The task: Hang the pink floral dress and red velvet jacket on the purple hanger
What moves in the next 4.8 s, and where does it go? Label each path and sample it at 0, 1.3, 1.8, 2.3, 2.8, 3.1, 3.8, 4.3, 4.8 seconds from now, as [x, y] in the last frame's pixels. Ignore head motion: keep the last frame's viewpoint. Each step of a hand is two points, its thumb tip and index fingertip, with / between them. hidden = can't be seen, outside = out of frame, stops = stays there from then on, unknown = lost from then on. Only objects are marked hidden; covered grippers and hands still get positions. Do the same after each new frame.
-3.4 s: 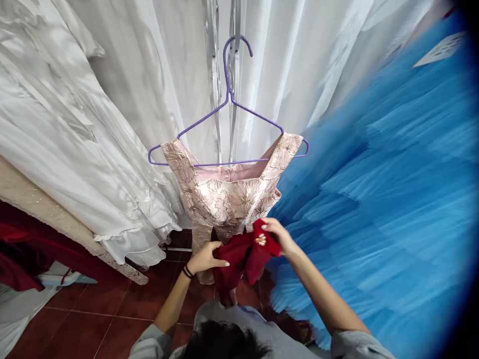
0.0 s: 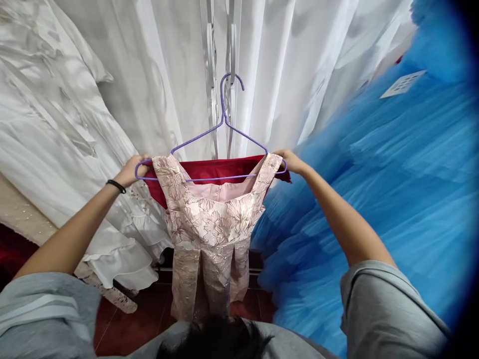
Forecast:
red velvet jacket: [219, 170] [230, 165] [231, 186] [234, 201] [227, 191] [219, 196] [229, 198] stops
left hand: [156, 157]/[157, 160] [184, 143]/[175, 150] [226, 177]/[218, 180] [224, 149]/[226, 154] [247, 223]/[234, 191] [230, 205]/[229, 200] [194, 175]/[194, 177] [194, 170]/[195, 173] [193, 170]/[192, 166]
right hand: [273, 160]/[270, 162] [270, 146]/[270, 143] [234, 188]/[238, 162] [225, 194]/[232, 159] [262, 244]/[263, 246] [260, 252]/[256, 250] [219, 250]/[219, 263] [217, 264]/[221, 273] [285, 153]/[281, 149]

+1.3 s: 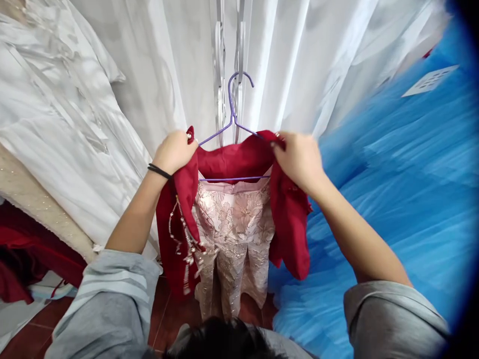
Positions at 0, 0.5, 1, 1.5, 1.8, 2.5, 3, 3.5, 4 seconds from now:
red velvet jacket: [236, 165] [236, 185] [238, 200] [232, 190] [224, 194] [234, 196] [234, 195] [233, 196] [232, 202]
left hand: [190, 141]/[181, 148] [231, 177]/[223, 179] [229, 148]/[231, 152] [250, 223]/[238, 190] [234, 204]/[233, 199] [199, 173]/[198, 175] [199, 169]/[200, 171] [198, 169]/[197, 164] [184, 152]/[176, 165]
right hand: [277, 146]/[278, 143] [239, 187]/[243, 161] [228, 193]/[236, 158] [266, 245]/[267, 247] [263, 252]/[260, 251] [223, 248]/[222, 261] [220, 261]/[223, 271] [293, 153]/[289, 149] [292, 148]/[300, 166]

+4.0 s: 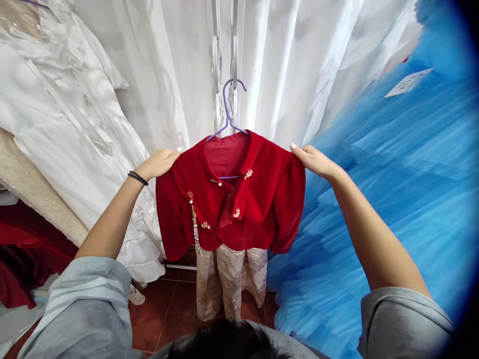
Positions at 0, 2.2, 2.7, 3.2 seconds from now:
pink floral dress: [230, 266] [233, 233] [229, 227] [228, 230]
red velvet jacket: [231, 197] hidden hidden [232, 344]
left hand: [186, 151]/[178, 163] [182, 218]/[198, 211] [195, 215]/[192, 209] [176, 170]/[169, 157]

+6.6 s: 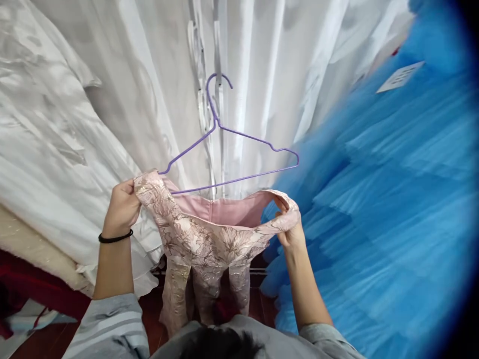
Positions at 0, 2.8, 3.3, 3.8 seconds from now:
pink floral dress: [210, 255] [215, 232] stops
red velvet jacket: [225, 309] hidden [231, 263] [238, 256]

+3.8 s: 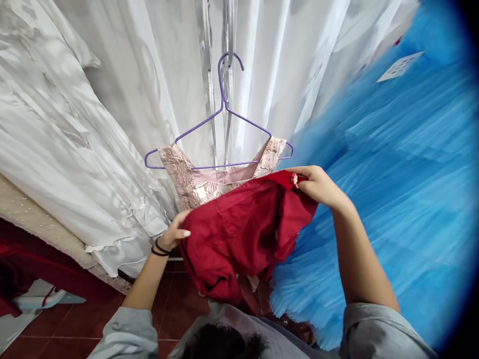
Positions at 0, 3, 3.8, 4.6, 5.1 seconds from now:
red velvet jacket: [241, 231] [215, 158] [228, 164] [227, 153] [227, 181]
left hand: [199, 236]/[207, 217] [158, 165]/[159, 155] [207, 187]/[204, 183] [177, 126]/[171, 128] [221, 164]/[215, 171]
right hand: [290, 189]/[271, 176] [269, 148]/[266, 145] [265, 170]/[264, 162] [277, 120]/[271, 122] [245, 166]/[242, 170]

